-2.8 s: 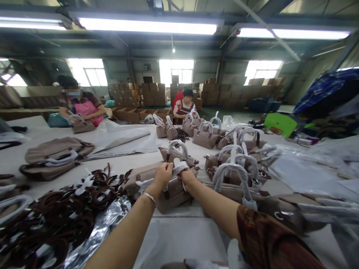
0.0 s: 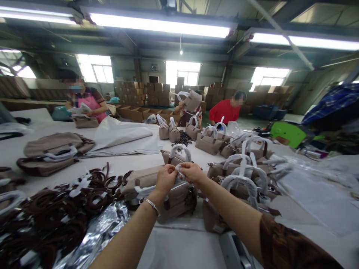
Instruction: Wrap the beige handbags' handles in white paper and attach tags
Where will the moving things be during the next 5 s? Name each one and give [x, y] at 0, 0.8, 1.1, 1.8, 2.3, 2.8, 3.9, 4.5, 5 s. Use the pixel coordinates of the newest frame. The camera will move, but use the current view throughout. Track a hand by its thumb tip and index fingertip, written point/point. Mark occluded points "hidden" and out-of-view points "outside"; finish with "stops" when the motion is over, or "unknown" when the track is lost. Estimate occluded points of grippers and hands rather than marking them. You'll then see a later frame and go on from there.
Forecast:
beige handbag with wrapped handles: [176, 201] [176, 202] [176, 201] [173, 200] [174, 200] [177, 200] [179, 225] stops
left hand: [179, 170]/[177, 171] [179, 170]/[177, 170] [180, 170]/[178, 170] [180, 166]/[180, 170] [174, 153]/[175, 157] [172, 158]/[171, 157] outside outside outside
right hand: [178, 169]/[177, 167] [177, 169]/[178, 165] [177, 169]/[178, 166] [177, 168]/[179, 170] [181, 170]/[178, 171] [189, 181]/[183, 171] outside outside outside

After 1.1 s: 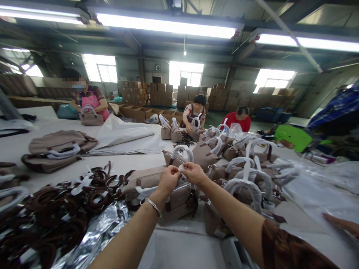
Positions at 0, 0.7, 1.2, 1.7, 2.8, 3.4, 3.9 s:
beige handbag with wrapped handles: [177, 203] [175, 202] [175, 202] [179, 202] [180, 228] stops
left hand: [183, 172]/[180, 172] [182, 167]/[182, 172] [176, 154]/[177, 158] [175, 159]/[174, 158] outside outside outside
right hand: [179, 170]/[181, 167] [180, 169]/[181, 172] [183, 172]/[180, 173] [191, 183]/[185, 173] outside outside outside

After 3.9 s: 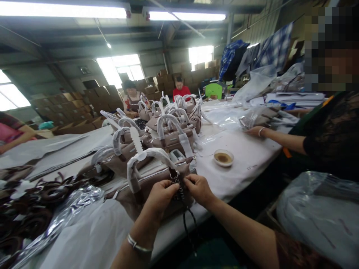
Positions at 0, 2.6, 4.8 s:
beige handbag with corded charm: [154, 193] [163, 185] hidden
right hand: [185, 180]/[184, 187] [183, 201]/[185, 205] unknown

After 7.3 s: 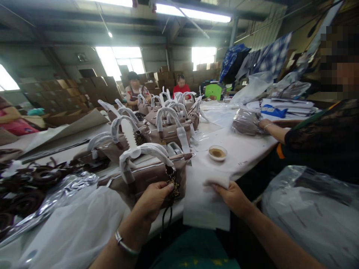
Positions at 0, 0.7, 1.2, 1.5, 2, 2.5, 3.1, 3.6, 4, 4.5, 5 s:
dark corded bag charm: [174, 188] [171, 185] [171, 189] [170, 188] [169, 191] [173, 197] [176, 193] hidden hidden hidden hidden
white wrapping paper sheet: [206, 197] [191, 203] [178, 199] [177, 199] [169, 207] [177, 210] [179, 213] [174, 214] [172, 213] stops
left hand: [177, 184]/[176, 187] [176, 180]/[171, 186] [173, 185]/[173, 190] [171, 190]/[170, 187] [150, 193]/[160, 194] [168, 188]/[172, 191] [171, 186]/[175, 191] [171, 189]/[175, 192] [168, 186]/[175, 192] [167, 187]/[173, 194] [171, 190]/[174, 191]
right hand: [210, 184]/[205, 182] [191, 191]/[186, 190] [175, 186]/[171, 185] [170, 186]/[169, 183] [170, 187]/[168, 181] [167, 189]/[169, 190] [175, 194]/[174, 190] [176, 198]/[170, 186] [174, 215]/[164, 189] [172, 185]/[167, 180] [173, 179]/[172, 183]

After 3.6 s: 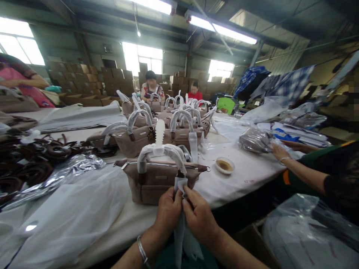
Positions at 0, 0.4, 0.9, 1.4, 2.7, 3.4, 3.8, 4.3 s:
white wrapping paper sheet: [182, 217] [181, 214] [179, 216] [179, 215] [179, 197] [177, 205] [178, 216] [175, 223]
right hand: [185, 201]/[180, 187] [182, 217]/[176, 189] [183, 186]/[179, 181] [184, 181]/[183, 185] [192, 162]/[194, 165] [198, 174]/[199, 177] [204, 186]/[204, 191] [178, 186]/[178, 192]

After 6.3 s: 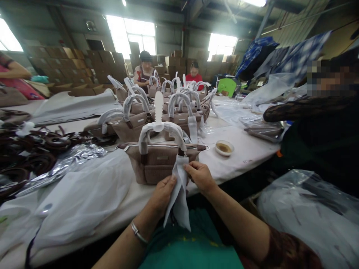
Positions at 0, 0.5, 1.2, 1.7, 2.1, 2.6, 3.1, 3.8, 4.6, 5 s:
white wrapping paper sheet: [179, 191] [180, 190] [176, 188] [176, 185] [176, 186] [176, 185] [178, 184] [176, 180] [178, 185] [178, 188]
left hand: [177, 177]/[182, 182] [182, 196]/[184, 198] [177, 194]/[179, 197] [177, 191]/[177, 195] [177, 189]/[178, 193] [177, 190]/[178, 192] [176, 193]/[178, 200] [169, 201]/[163, 186] [173, 194]/[174, 190] [178, 189]/[179, 194]
right hand: [183, 164]/[186, 172] [182, 195]/[178, 197] [189, 185]/[185, 183] [188, 144]/[190, 145] [198, 154]/[197, 156] [198, 158]/[199, 161] [178, 199]/[177, 205] [168, 191]/[172, 199] [178, 193]/[182, 192] [181, 193]/[185, 200]

